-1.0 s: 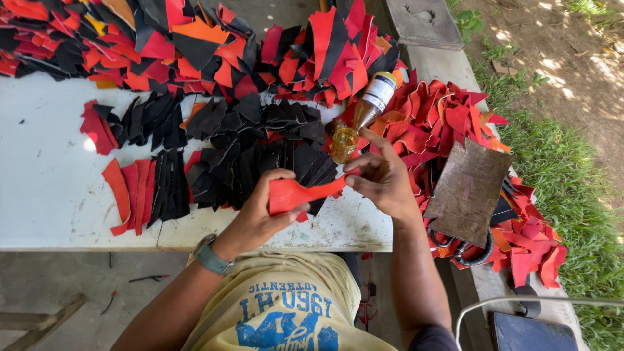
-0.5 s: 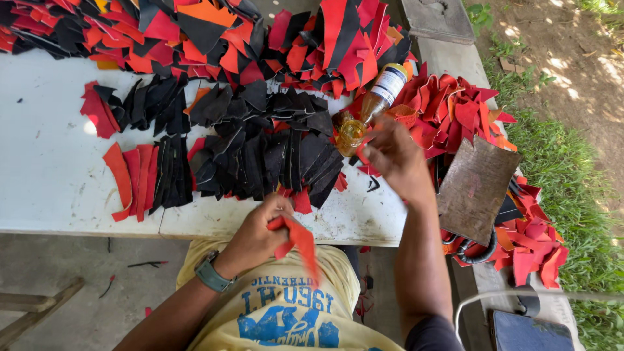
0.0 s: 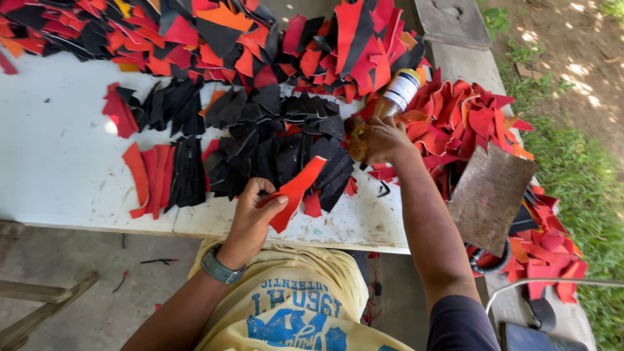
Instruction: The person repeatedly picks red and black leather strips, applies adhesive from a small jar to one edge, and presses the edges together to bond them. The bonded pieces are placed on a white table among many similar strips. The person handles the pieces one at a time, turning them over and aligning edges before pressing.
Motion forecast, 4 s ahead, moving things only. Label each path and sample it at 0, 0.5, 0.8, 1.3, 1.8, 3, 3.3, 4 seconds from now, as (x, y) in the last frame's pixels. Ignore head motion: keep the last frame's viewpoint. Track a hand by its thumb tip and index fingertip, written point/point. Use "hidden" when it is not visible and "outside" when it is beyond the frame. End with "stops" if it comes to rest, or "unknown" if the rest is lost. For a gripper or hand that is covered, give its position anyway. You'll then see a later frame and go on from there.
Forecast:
tapered red leather piece: (294, 191) (307, 176) (306, 190) (311, 189) (312, 199) (307, 188) (310, 180) (311, 169)
left hand: (283, 198)/(276, 195) (294, 182)/(291, 184) (299, 187)/(288, 179) (309, 194)/(318, 159) (309, 205)/(321, 166) (307, 196)/(311, 165) (312, 203)/(312, 158) (312, 193)/(307, 156)
right hand: (370, 163)/(361, 142) (358, 182)/(386, 140) (316, 215)/(353, 157) (347, 221)/(359, 176) (338, 205)/(339, 162) (330, 230)/(325, 206) (329, 229)/(326, 198) (320, 216)/(346, 172)

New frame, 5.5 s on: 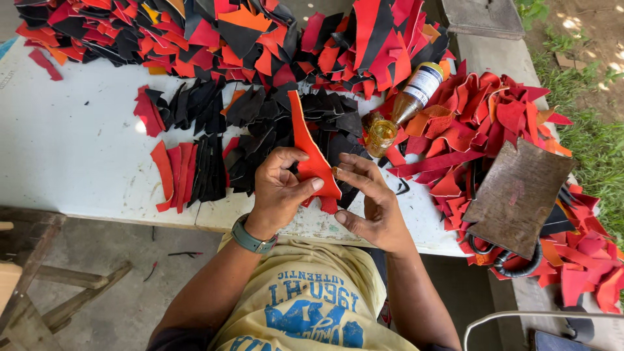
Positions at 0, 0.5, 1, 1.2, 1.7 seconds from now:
tapered red leather piece: (312, 158) (309, 158) (322, 174) (322, 172) (318, 166)
left hand: (318, 180)/(306, 157) (313, 180)/(302, 149) (315, 200)/(317, 163) (316, 197)/(318, 161) (314, 191)/(312, 154)
right hand: (336, 218)/(336, 176) (338, 223)/(339, 194) (343, 212)/(342, 177) (341, 222)/(339, 187) (341, 247)/(337, 221)

